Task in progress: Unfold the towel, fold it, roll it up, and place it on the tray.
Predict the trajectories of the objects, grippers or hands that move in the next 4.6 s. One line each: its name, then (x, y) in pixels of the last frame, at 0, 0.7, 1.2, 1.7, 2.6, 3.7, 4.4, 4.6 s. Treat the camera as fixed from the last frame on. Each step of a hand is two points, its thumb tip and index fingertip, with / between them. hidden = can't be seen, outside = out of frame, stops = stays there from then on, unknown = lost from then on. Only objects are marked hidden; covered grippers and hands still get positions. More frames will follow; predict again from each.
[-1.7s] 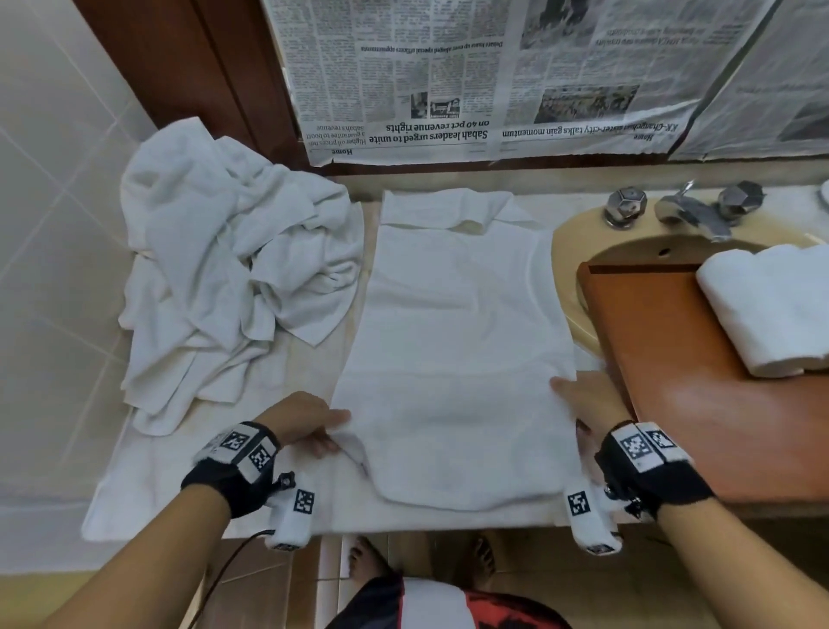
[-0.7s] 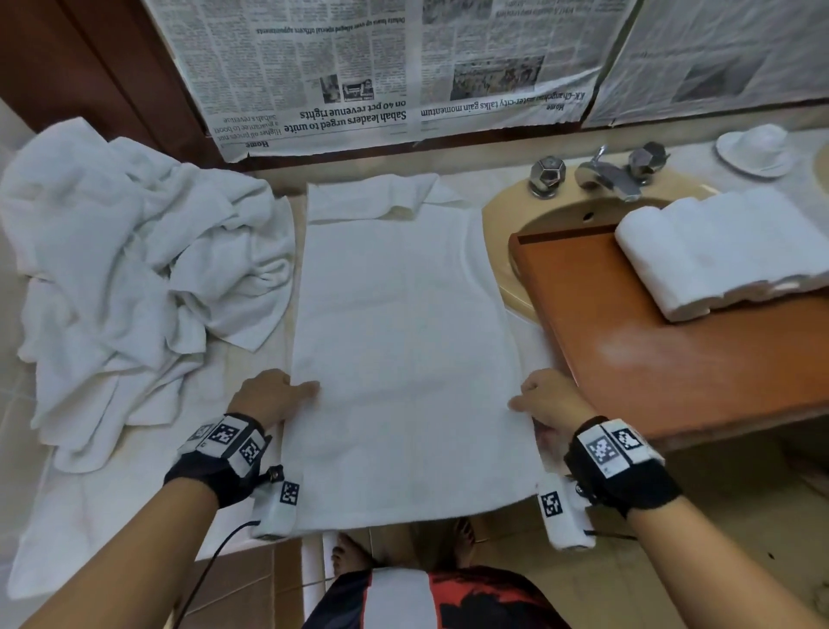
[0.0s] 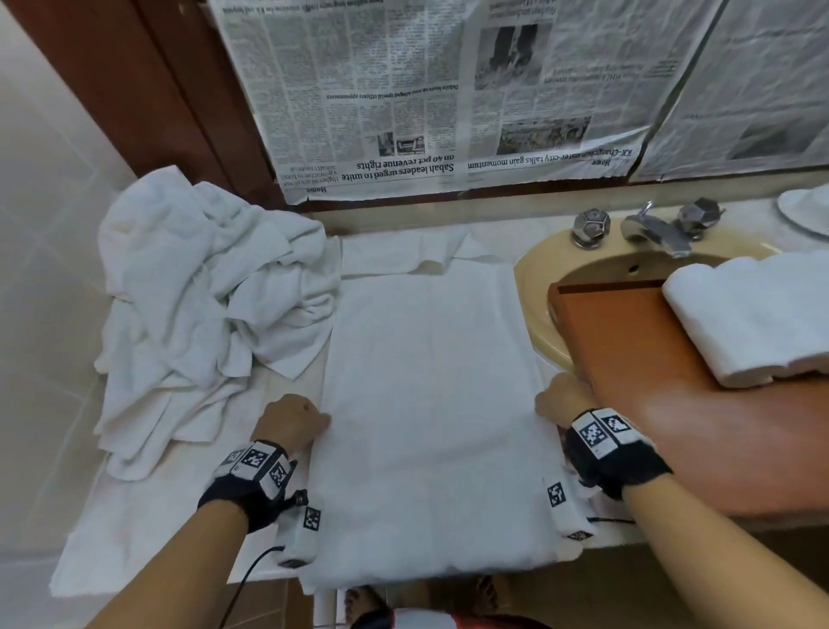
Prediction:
white towel: (434, 399) (441, 417) (442, 417) (435, 402) (435, 350) (430, 368) (438, 392) (437, 394)
left hand: (327, 419)/(316, 432) (333, 434)/(317, 456) (348, 402)/(327, 410) (369, 334)/(369, 303) (402, 287)/(391, 263) (383, 276)/(366, 254) (402, 393)/(381, 352) (374, 406)/(356, 367)
right hand: (543, 401)/(551, 410) (531, 391)/(542, 393) (526, 361)/(531, 355) (502, 313)/(494, 290) (510, 261)/(512, 270) (463, 307)/(477, 279) (486, 383)/(508, 347) (493, 388)/(519, 353)

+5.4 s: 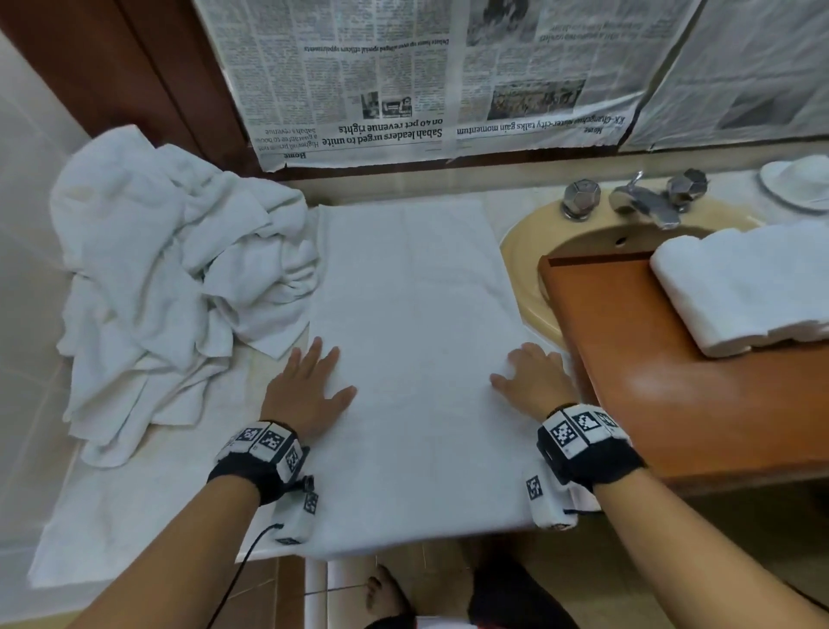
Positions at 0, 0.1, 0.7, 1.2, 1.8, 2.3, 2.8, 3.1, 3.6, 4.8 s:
white towel: (414, 376) (422, 374) (429, 345) (419, 346) (432, 332) (410, 365) (403, 372) (402, 357) (406, 345) (405, 353)
left hand: (351, 387)/(335, 347) (353, 378)/(334, 348) (523, 323)/(516, 322) (527, 327)/(504, 325) (520, 292)/(515, 297) (355, 329)/(351, 344) (354, 341)/(337, 359) (350, 299)/(349, 321) (351, 292)/(348, 298) (354, 253)/(344, 267)
right hand: (494, 375)/(510, 359) (494, 354)/(508, 348) (499, 228)/(515, 228) (486, 241)/(499, 240) (495, 199)/(500, 195) (384, 259)/(386, 250) (397, 298)/(397, 287) (398, 224)/(399, 218) (405, 213)/(409, 213) (414, 260)/(426, 236)

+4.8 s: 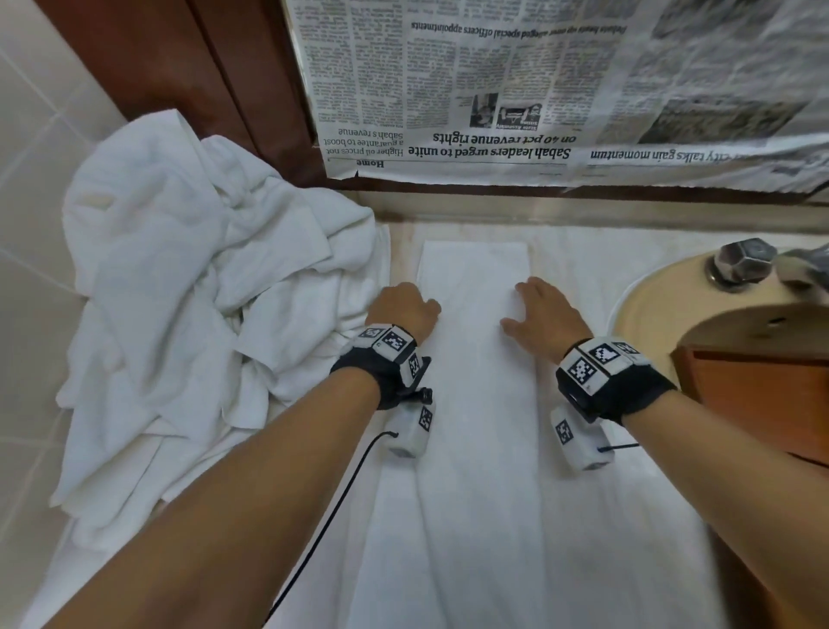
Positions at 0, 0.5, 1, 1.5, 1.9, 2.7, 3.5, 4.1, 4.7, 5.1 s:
white towel: (477, 441) (472, 433) (470, 428) (478, 415) (476, 457) (493, 476) (465, 485) (467, 466) (466, 461) (455, 454)
left hand: (428, 301)/(415, 319) (413, 292)/(402, 281) (447, 314)/(444, 275) (471, 340)/(462, 293) (439, 422)/(435, 383) (459, 503)/(463, 493) (407, 440)/(398, 414) (421, 399)/(396, 380) (424, 362)/(415, 375) (395, 362)/(399, 379)
right hand: (503, 318)/(520, 284) (503, 333)/(516, 295) (469, 330)/(488, 284) (470, 308)/(486, 263) (455, 376)/(479, 325) (487, 397)/(523, 345) (463, 427)/(473, 370) (477, 395)/(486, 349) (480, 399)/(486, 350) (467, 395)/(470, 348)

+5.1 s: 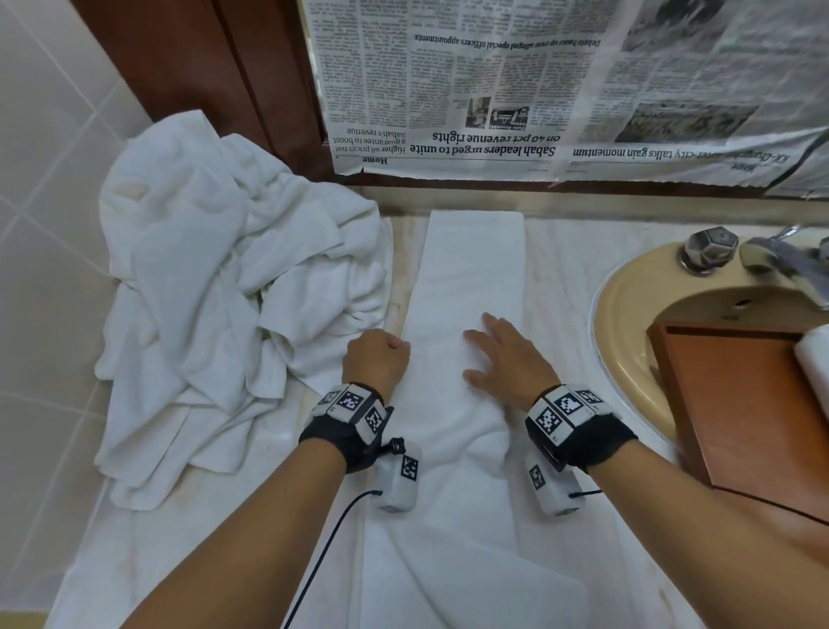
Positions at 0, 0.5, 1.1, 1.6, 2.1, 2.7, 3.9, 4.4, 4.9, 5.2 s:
white towel: (456, 421) (454, 421) (456, 416) (462, 415) (473, 421) (475, 437) (453, 403) (443, 414) (443, 425) (444, 425)
left hand: (400, 339)/(405, 354) (413, 325)/(395, 338) (458, 323)/(465, 292) (450, 333)/(429, 293) (421, 368)/(411, 342) (425, 416)/(415, 413) (349, 545)/(367, 509) (368, 511)/(332, 500) (376, 404)/(370, 420) (382, 403)/(364, 405)
right hand: (466, 368)/(468, 327) (468, 369)/(470, 331) (471, 367)/(473, 330) (486, 360)/(492, 320) (497, 339)/(501, 303) (464, 393)/(481, 335) (462, 343)/(489, 299) (466, 347)/(478, 307) (427, 394)/(434, 339) (418, 409)/(426, 345)

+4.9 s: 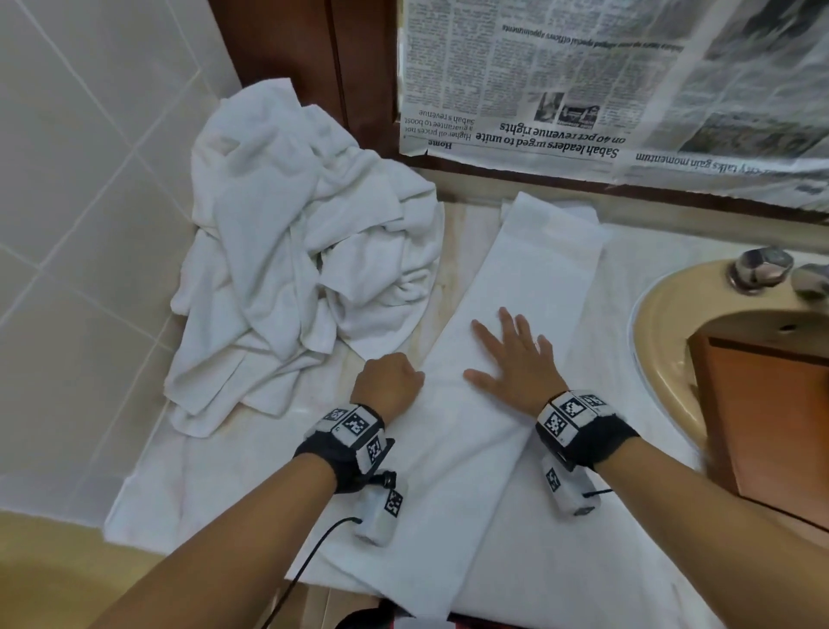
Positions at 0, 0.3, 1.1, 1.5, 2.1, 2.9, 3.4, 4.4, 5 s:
white towel: (477, 402) (477, 402) (479, 398) (501, 386) (519, 367) (522, 361) (518, 368) (525, 376) (526, 381)
left hand: (415, 373)/(408, 387) (420, 374)/(402, 374) (466, 326)/(460, 297) (453, 379)/(458, 340) (463, 426)/(460, 366) (434, 469)/(433, 413) (434, 510)/(432, 439) (446, 469)/(439, 487) (456, 460)/(448, 495)
right hand: (464, 371)/(476, 322) (455, 383)/(468, 325) (473, 374)/(493, 322) (494, 348)/(505, 297) (490, 386)/(494, 334) (537, 470)/(543, 438) (543, 526)/(539, 484) (556, 524)/(557, 507) (573, 511)/(572, 520)

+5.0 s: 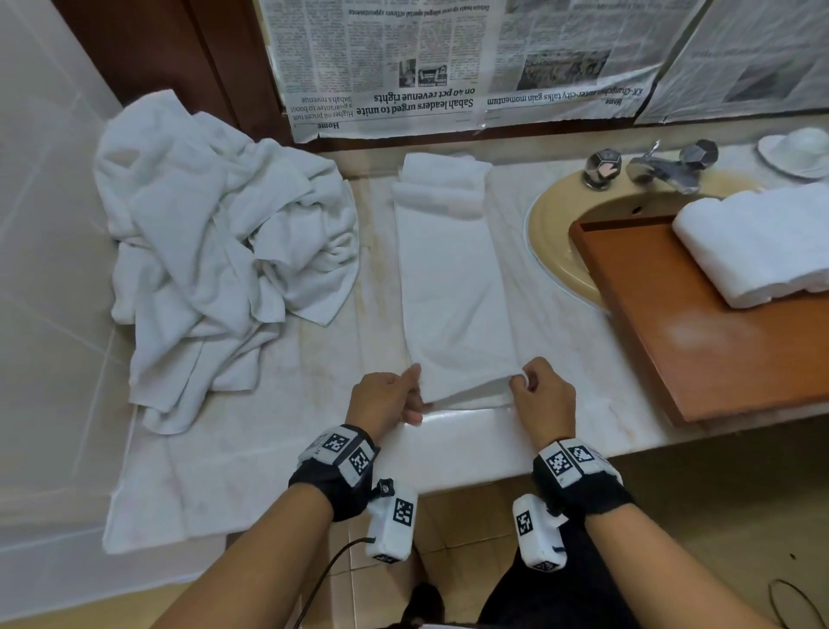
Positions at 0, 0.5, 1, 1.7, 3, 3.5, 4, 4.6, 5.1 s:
white towel: (453, 285) (454, 292) (450, 293) (455, 298) (472, 288) (468, 289) stops
left hand: (418, 366)/(420, 396) (418, 390)/(411, 404) (433, 382)/(427, 342) (435, 384)/(427, 343) (447, 395)/(442, 393) (444, 394)/(444, 390) (444, 439)/(441, 424) (448, 395)/(439, 398) (442, 375)/(411, 376)
right hand: (520, 376)/(521, 383) (525, 417)/(515, 383) (454, 361)/(463, 323) (520, 401)/(516, 376) (543, 394)/(535, 394) (544, 384)/(531, 379) (534, 416)/(526, 399) (529, 389)/(523, 391) (526, 376)/(527, 372)

